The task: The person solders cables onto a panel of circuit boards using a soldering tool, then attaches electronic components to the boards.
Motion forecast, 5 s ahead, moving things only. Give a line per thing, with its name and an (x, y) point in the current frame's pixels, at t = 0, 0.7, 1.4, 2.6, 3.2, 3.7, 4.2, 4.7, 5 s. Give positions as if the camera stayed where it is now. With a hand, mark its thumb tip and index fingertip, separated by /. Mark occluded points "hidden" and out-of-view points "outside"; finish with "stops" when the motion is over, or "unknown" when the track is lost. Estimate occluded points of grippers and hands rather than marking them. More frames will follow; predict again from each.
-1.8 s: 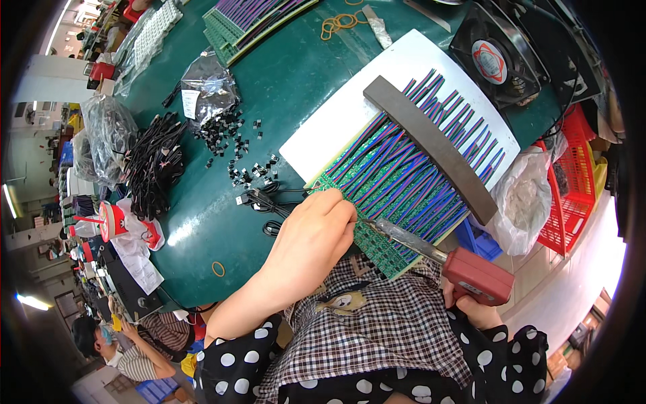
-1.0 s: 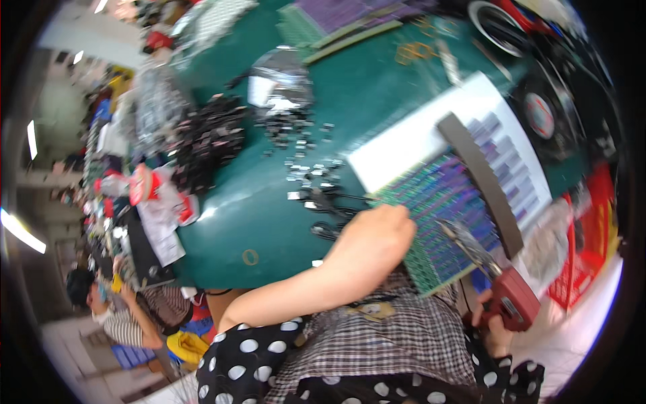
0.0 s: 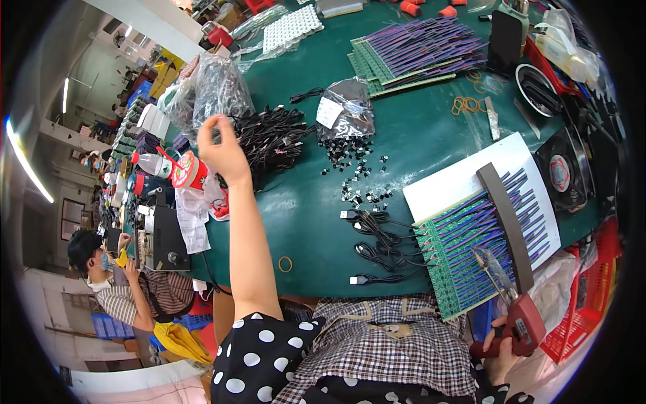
red soldering gun: (521, 318) (511, 333) (514, 329) (491, 314) (504, 303) (508, 329) (492, 341) (480, 348) (487, 349)
black USB cable: (240, 141) (414, 290) (404, 270) (443, 321) (443, 318) (417, 277) (423, 275) stops
left hand: (226, 117)/(224, 115) (425, 279)/(425, 277) (412, 268)/(416, 263) (449, 325)/(453, 307) (450, 321)/(450, 315) (427, 276)/(425, 271) stops
right hand: (511, 337)/(510, 314) (496, 354)/(496, 324) (496, 351)/(496, 322) (450, 334)/(481, 297) (460, 319)/(481, 290) (474, 346)/(490, 318) (466, 361)/(482, 327) (457, 363)/(486, 329) (462, 363)/(479, 341)

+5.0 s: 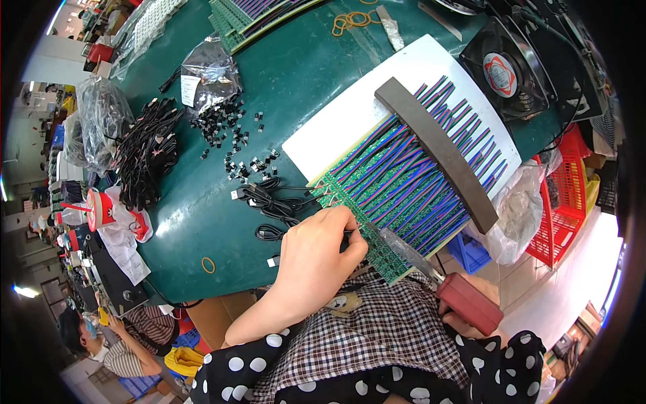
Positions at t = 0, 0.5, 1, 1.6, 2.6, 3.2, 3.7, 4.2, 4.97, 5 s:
red soldering gun: (462, 298) (472, 289) (465, 289) (461, 291) (461, 286) (585, 276) (565, 279) (466, 291) (585, 235) (579, 191)
black USB cable: (346, 238) (342, 232) (351, 234) (354, 235) (364, 233) (344, 233) (353, 233) (364, 233) (344, 233) (342, 234)
right hand: (436, 321)/(449, 289) (444, 317)/(452, 276) (442, 318)/(448, 274) (436, 320)/(446, 276) (438, 317)/(446, 273) (568, 259)/(571, 232) (534, 277)/(549, 252) (438, 310)/(449, 277) (572, 238)/(579, 217) (566, 216)/(572, 198)

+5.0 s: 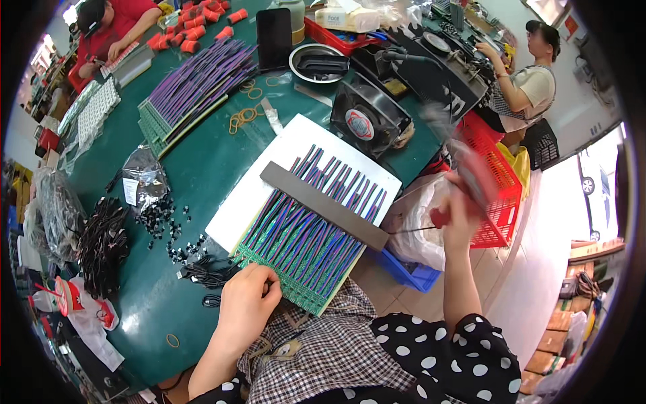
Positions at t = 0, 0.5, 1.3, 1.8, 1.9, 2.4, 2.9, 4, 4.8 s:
red soldering gun: (470, 174) (482, 189) (486, 203) (488, 212) (488, 211) (481, 215) (425, 276) (404, 301) (409, 301)
black USB cable: (268, 288) (257, 301) (239, 323) (239, 323) (239, 323) (239, 323) hidden hidden hidden
black USB cable: hidden hidden (109, 253) (144, 288) (131, 288) (219, 281) (210, 298) stops
black USB cable: hidden hidden hidden (153, 281) (136, 282) (153, 291) stops
black USB cable: hidden hidden hidden (149, 278) (133, 278) (149, 283) stops
left hand: (275, 287)/(271, 282) (283, 283)/(277, 274) (122, 259)/(117, 260) (137, 272)/(134, 271) (108, 278)/(105, 278) (199, 283)/(201, 279) (277, 295)/(274, 291) (282, 291)/(280, 285) (282, 291)/(279, 284)
right hand: (466, 199)/(467, 183) (471, 203)/(476, 187) (474, 211)/(477, 197) (474, 218)/(480, 198) (474, 218)/(479, 198) (470, 222)/(473, 201) (413, 306)/(401, 276) (388, 329)/(382, 305) (390, 327)/(387, 307)

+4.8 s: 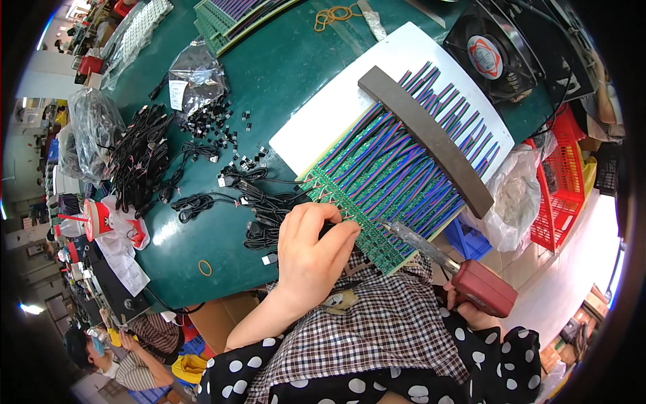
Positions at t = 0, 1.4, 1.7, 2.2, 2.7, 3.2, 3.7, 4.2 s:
red soldering gun: (476, 283) (479, 281) (480, 278) (478, 278) (475, 258) (431, 261) (440, 237) (474, 234)
black USB cable: (263, 228) (265, 232) (262, 234) (259, 235) (271, 244) (299, 248) (297, 247) (290, 246)
left hand: (349, 234)/(350, 227) (353, 240)/(351, 234) (341, 258)/(344, 248) (327, 253)/(333, 244) (361, 271)/(362, 265) (382, 284)/(384, 277) (381, 282)/(380, 275) (369, 266)/(370, 261)
right hand: (448, 306)/(451, 280) (449, 306)/(451, 284) (456, 305)/(454, 275) (456, 307)/(454, 272) (429, 296)/(438, 252) (394, 279)/(429, 228) (395, 277)/(424, 208) (422, 268)/(447, 215)

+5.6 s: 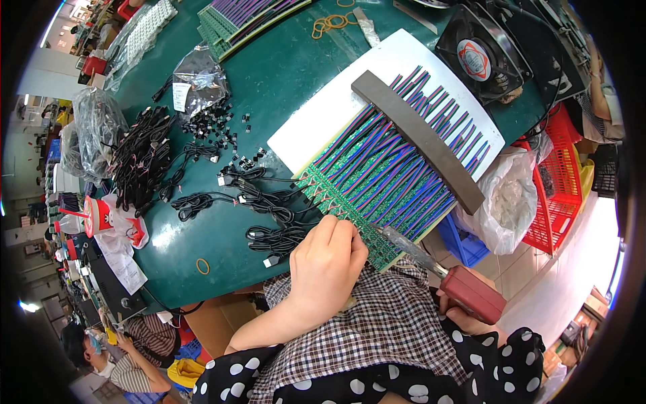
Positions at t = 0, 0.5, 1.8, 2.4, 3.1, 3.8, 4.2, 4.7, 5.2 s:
red soldering gun: (464, 289) (470, 284) (463, 288) (478, 281) (486, 271) (487, 272) (483, 276) (469, 288) (459, 294)
left hand: (350, 238)/(348, 236) (354, 239)/(353, 233) (357, 242)/(356, 235) (356, 241)/(356, 236) (300, 248)/(298, 220) (266, 230)/(260, 225) (347, 252)/(355, 241) (352, 255)/(361, 241) unknown
right hand: (438, 317)/(448, 272) (448, 311)/(447, 276) (441, 317)/(446, 275) (451, 310)/(452, 272) (462, 303)/(460, 265) (458, 305)/(457, 269) (462, 306)/(457, 270) (444, 316)/(448, 277) (435, 319)/(449, 278)

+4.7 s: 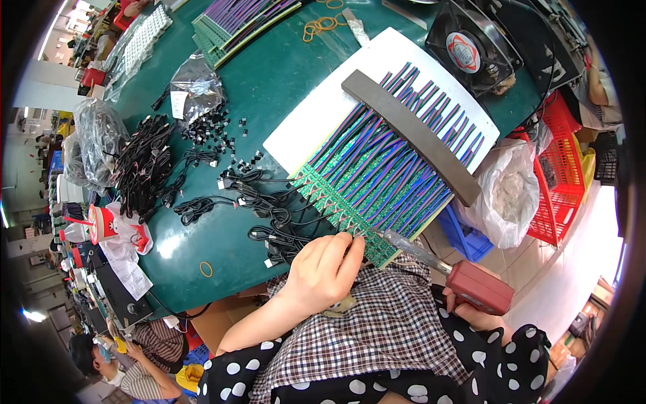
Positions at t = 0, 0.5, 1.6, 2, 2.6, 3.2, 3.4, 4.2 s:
red soldering gun: (471, 283) (462, 289) (470, 290) (478, 288) (501, 259) (496, 261) (497, 261) (491, 272)
black USB cable: (195, 212) (195, 212) (195, 212) (195, 212) (195, 212) (217, 211) (217, 224) (363, 244)
right hand: (447, 312)/(450, 273) (438, 316)/(451, 273) (447, 320)/(455, 274) (448, 316)/(455, 277) (483, 290)/(479, 258) (478, 292)/(474, 258) (479, 291)/(474, 258) (470, 301)/(468, 265)

